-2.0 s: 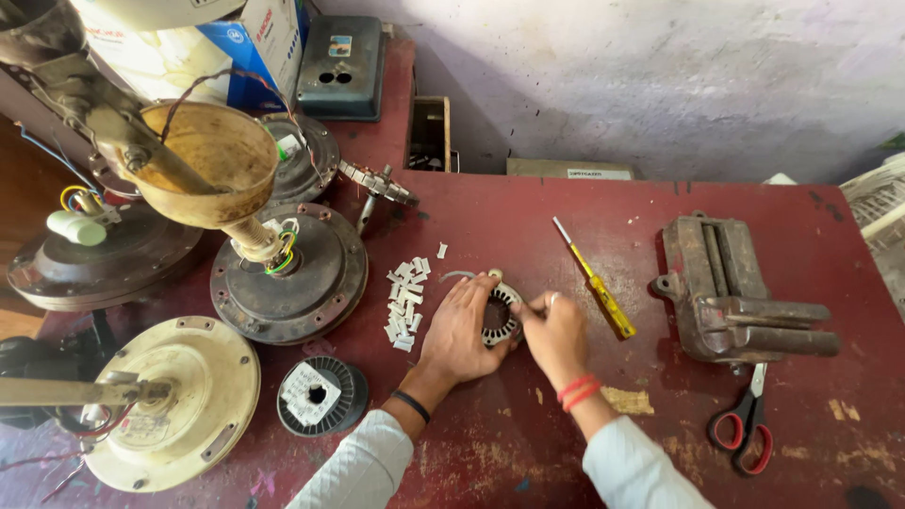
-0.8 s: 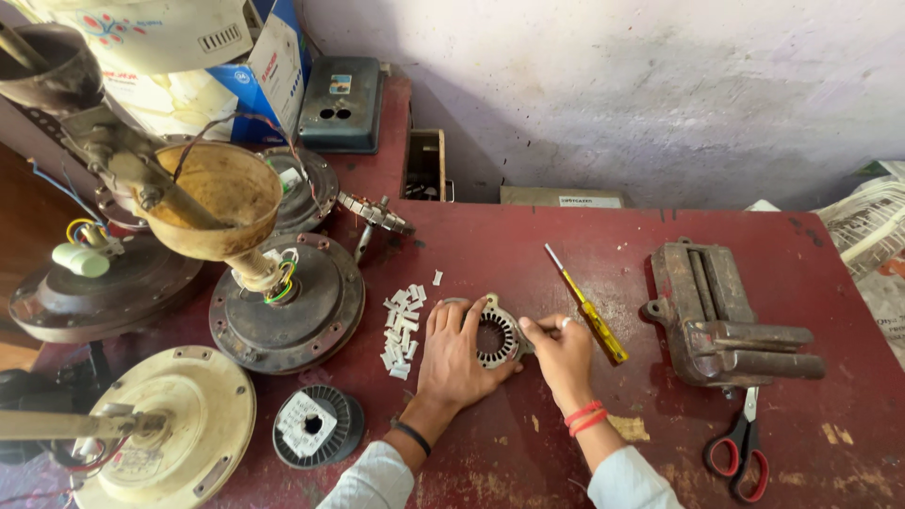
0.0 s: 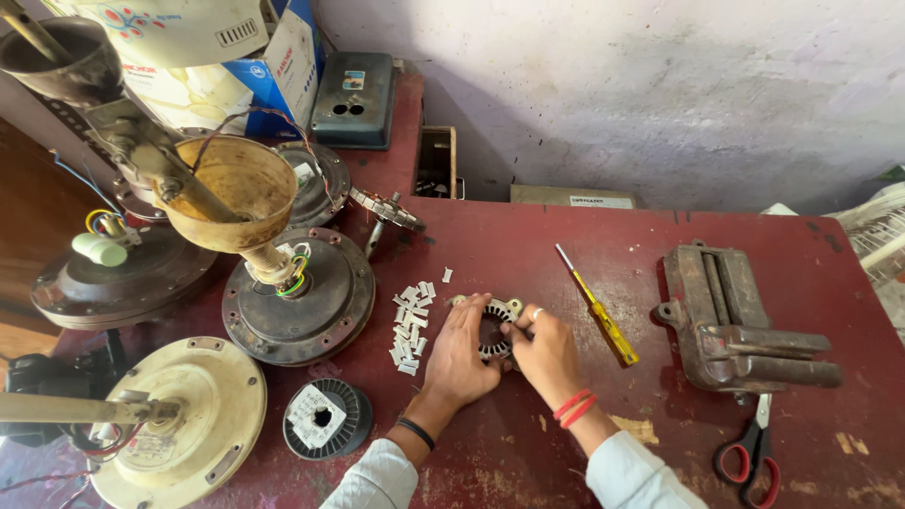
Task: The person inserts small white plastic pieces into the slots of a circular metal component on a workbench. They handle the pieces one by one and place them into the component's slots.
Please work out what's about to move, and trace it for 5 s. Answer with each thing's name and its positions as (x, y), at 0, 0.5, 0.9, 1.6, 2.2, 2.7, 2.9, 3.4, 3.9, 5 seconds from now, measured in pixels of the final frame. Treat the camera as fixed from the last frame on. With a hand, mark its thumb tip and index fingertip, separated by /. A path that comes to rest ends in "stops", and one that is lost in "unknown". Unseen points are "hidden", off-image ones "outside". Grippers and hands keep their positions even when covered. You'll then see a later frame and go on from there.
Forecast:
small dark piece of sandpaper: hidden hidden hidden hidden hidden hidden hidden (514, 351) (525, 336) hidden
right hand: (504, 319)/(514, 325) (508, 325)/(517, 334) (508, 326)/(516, 334) (509, 326)/(516, 336) (508, 334)/(517, 342) (511, 332)/(519, 342) (505, 335)/(514, 343) (509, 338)/(517, 345) (516, 328)/(527, 335) (523, 328)/(530, 338)

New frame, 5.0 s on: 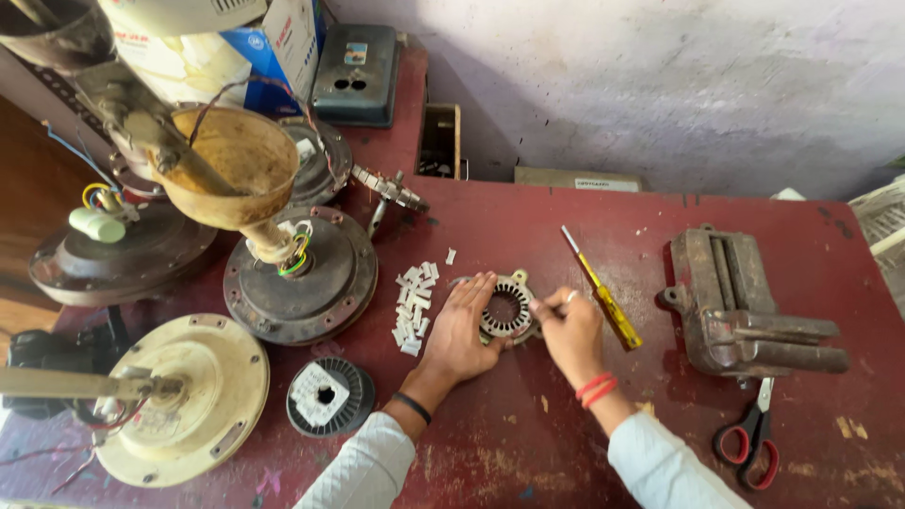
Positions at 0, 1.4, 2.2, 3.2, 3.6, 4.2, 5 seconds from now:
small dark piece of sandpaper: hidden (550, 311) hidden hidden (526, 299) (529, 308) (534, 320)
left hand: (507, 342)/(488, 275) (516, 337)/(485, 273) (506, 334)/(490, 283) (499, 332)/(488, 290) (500, 329)/(487, 295) (518, 335)/(491, 272) (508, 332)/(491, 280)
right hand: (528, 310)/(534, 320) (529, 309)/(532, 312) (518, 303)/(525, 305) (517, 297)/(525, 304) (515, 300)/(522, 306) (528, 308)/(528, 299) (517, 314)/(529, 302)

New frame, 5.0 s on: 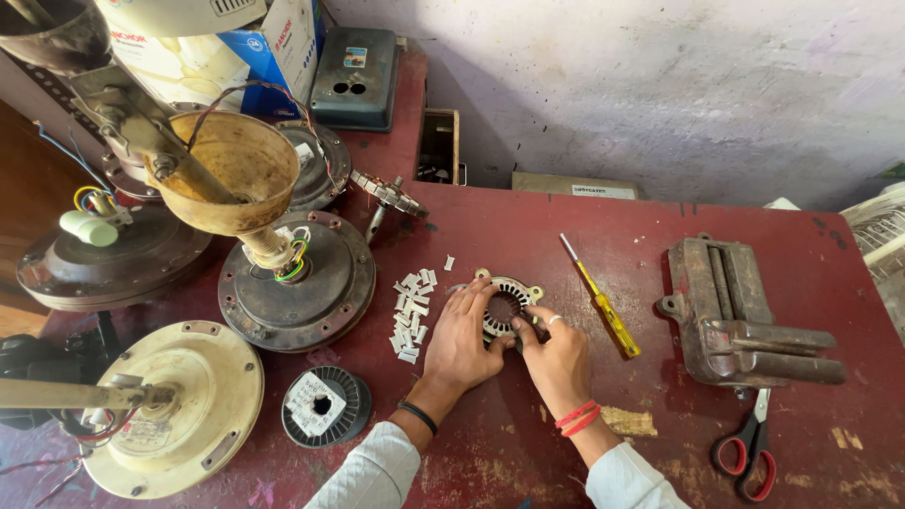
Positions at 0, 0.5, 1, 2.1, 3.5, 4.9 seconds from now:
small dark piece of sandpaper: (534, 327) (532, 343) (540, 330) (532, 336) (545, 310) (548, 319)
right hand: (518, 320)/(530, 309) (522, 353)/(523, 331) (528, 328)/(534, 310) (525, 317)/(528, 319) (526, 314)/(530, 315) (531, 314)/(537, 316)

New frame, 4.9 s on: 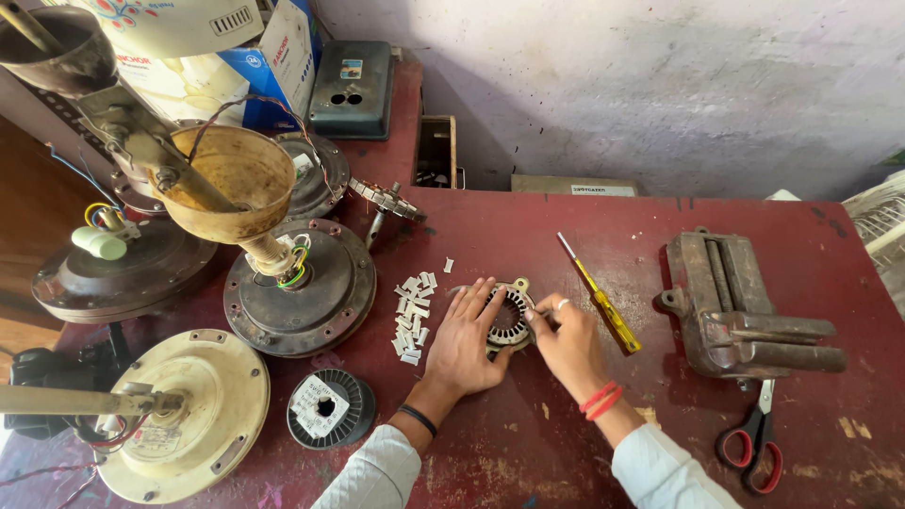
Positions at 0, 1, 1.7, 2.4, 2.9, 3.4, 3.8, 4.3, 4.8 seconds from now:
round slotted metal stator: (502, 315) (502, 305) (499, 308) (498, 301) (495, 304) (495, 302) (494, 302) (490, 302) (489, 287)
small dark piece of sandpaper: (546, 318) hidden (536, 336) hidden hidden hidden (542, 297) (538, 307) (533, 293)
left hand: (509, 349)/(501, 282) (512, 337)/(495, 279) (509, 334)/(491, 276) (509, 332)/(486, 275) (508, 331)/(485, 277) (508, 332)/(485, 276) (507, 330)/(484, 277) (502, 329)/(481, 277) (503, 306)/(476, 255)
right hand: (529, 313)/(536, 315) (529, 317)/(533, 319) (524, 312)/(531, 311) (524, 306)/(527, 305) (520, 303)/(526, 303) (522, 302)/(527, 300) (522, 294)/(528, 294) (522, 293)/(526, 290) (520, 283)/(528, 275)

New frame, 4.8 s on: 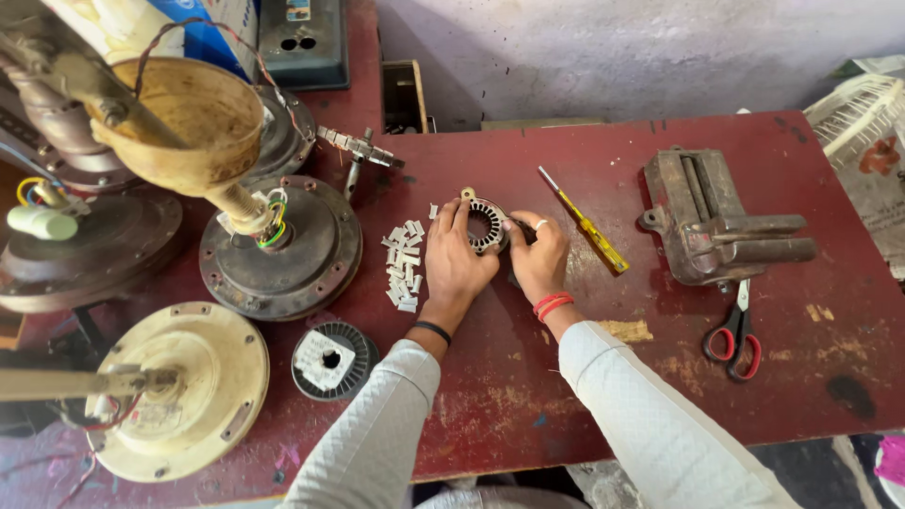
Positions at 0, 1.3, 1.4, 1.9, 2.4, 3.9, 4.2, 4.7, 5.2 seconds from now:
round slotted metal stator: (478, 228) (473, 244) (473, 245) (470, 243) (464, 246) stops
small dark piece of sandpaper: (522, 232) (508, 252) (504, 258) (498, 259) (493, 273) hidden hidden hidden hidden
left hand: (492, 246)/(463, 196) (471, 227)/(469, 209) (471, 228)/(469, 212) (464, 228)/(467, 215) (459, 232)/(466, 215) (476, 231)/(473, 221) stops
right hand: (508, 223)/(516, 215) (493, 249)/(493, 240) (491, 254)/(491, 247) (486, 258)/(485, 244) (481, 267)/(479, 257) (485, 271)/(481, 264) (492, 263)/(484, 259) (488, 263)/(483, 258) (484, 263)/(479, 258)

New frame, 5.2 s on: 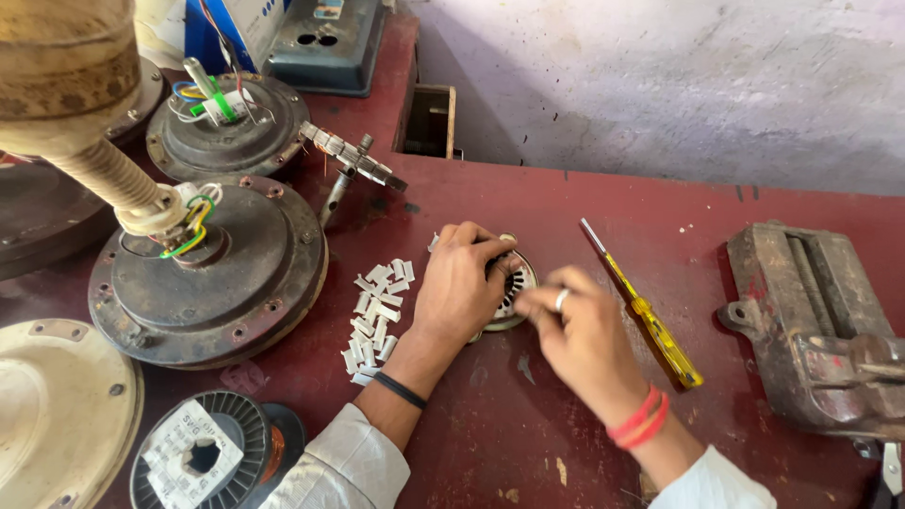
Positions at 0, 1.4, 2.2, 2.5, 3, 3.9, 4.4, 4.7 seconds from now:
small dark piece of sandpaper: hidden hidden (528, 331) (529, 330) (532, 328) (553, 316) (529, 315) (534, 286)
left hand: (516, 260)/(511, 243) (507, 255)/(510, 247) (504, 258)/(508, 251) (501, 253)/(505, 246) stops
right hand: (524, 312)/(516, 304) (525, 316)/(515, 314) (511, 328)/(514, 309) (525, 323)/(516, 303) (517, 328)/(509, 307) (532, 315)/(529, 299) (514, 319)/(515, 294) (523, 301)/(532, 277)

